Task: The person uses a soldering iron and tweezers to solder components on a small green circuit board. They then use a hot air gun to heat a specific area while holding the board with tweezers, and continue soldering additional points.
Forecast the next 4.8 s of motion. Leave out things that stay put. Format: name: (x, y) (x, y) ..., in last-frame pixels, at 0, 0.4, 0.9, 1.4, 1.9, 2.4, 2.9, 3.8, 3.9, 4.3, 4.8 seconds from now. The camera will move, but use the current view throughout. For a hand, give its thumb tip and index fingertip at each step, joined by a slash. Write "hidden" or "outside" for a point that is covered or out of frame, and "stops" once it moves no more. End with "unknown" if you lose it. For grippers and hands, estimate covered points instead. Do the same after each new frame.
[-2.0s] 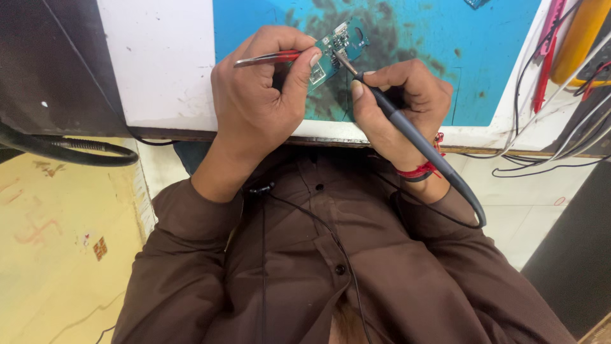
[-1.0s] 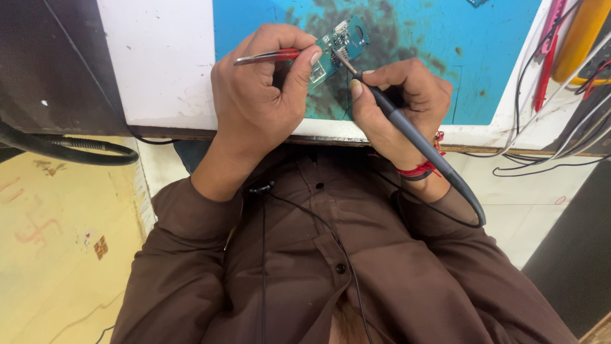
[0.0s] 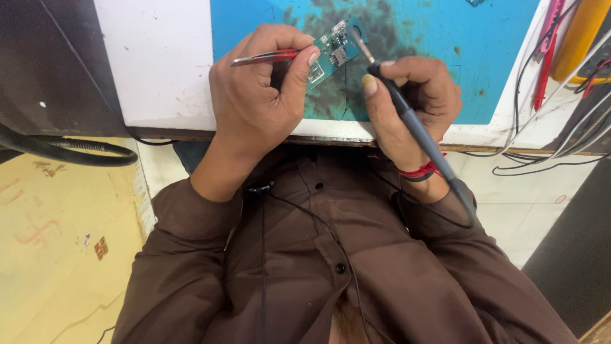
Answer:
right hand: (370, 79)/(386, 73) (365, 80)/(377, 77) stops

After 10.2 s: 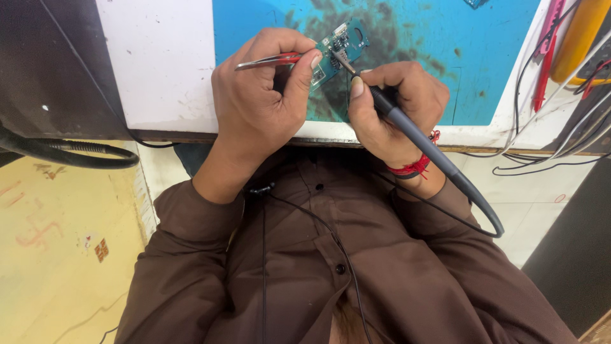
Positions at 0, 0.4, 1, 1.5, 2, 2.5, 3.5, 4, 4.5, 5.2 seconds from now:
small green circuit board: (327, 58) (327, 58) (326, 59) (326, 59) (326, 60) (326, 59) (331, 83) (344, 82) stops
grey soldering iron: (407, 125) (405, 126) (404, 125) (405, 125) (406, 127) (404, 126) (472, 136) hidden hidden hidden
red metal tweezers: (273, 60) (272, 61) (270, 59) (270, 61) (271, 61) (271, 61) (267, 74) (176, 203) (212, 199) (391, 156)
left hand: (318, 50)/(306, 50) (318, 50)/(307, 52) (317, 51)/(305, 51) (317, 51)/(305, 51) (317, 51)/(305, 51) (317, 51)/(305, 51) (311, 68)/(301, 64) (194, 195)/(200, 174) (240, 190)/(239, 177) (395, 200)/(374, 102)
right hand: (357, 81)/(372, 81) (359, 82)/(371, 81) (357, 80)/(369, 80) (358, 81)/(371, 82) (359, 80)/(374, 80) (358, 80)/(371, 81) (413, 84)/(423, 94) unknown

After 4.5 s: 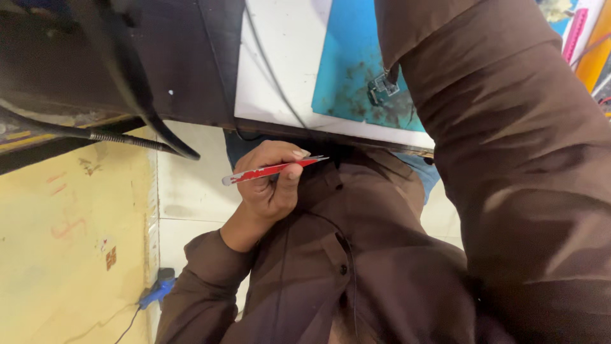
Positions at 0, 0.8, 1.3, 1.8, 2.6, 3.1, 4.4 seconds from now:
red metal tweezers: (274, 169) (419, 149) (466, 131) (451, 137) (426, 131) (418, 125) (456, 116)
round tin of flux paste: hidden hidden hidden hidden (366, 100) (366, 97) (327, 31)
left hand: (300, 162)/(296, 155) (423, 181)/(415, 100) unknown
right hand: (340, 36)/(336, 18) (413, 126)/(426, 120) (466, 129)/(460, 115) (441, 141)/(442, 125) (407, 122)/(417, 113) (397, 116)/(409, 107) (461, 119)/(455, 101)

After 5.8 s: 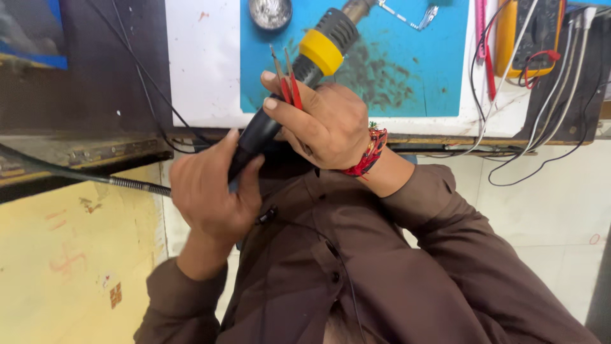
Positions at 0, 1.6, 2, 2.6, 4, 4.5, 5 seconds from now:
small green circuit board: hidden (334, 51) (331, 34) stops
red metal tweezers: (291, 91) (364, 37) (392, 42) (377, 55) (370, 63) (387, 53) (387, 34)
black and yellow hot air gun: (296, 83) (188, 24) outside outside hidden hidden outside
left hand: (264, 164)/(248, 151) outside outside outside unknown
right hand: (285, 108)/(273, 97) (332, 91)/(345, 37) (365, 61)/(379, 28) (365, 59)/(371, 35) (357, 63)/(357, 50) (379, 53)/(382, 39) (363, 41)/(381, 9)

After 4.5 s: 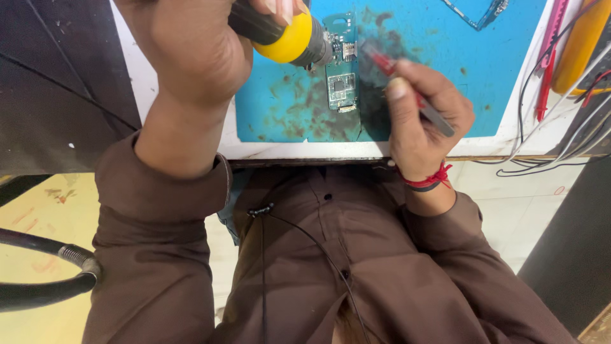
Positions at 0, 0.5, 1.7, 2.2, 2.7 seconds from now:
red metal tweezers: (406, 86) (407, 61) (381, 93) stops
right hand: (396, 83)/(401, 68) (375, 63)/(404, 32) (363, 92)/(376, 73) stops

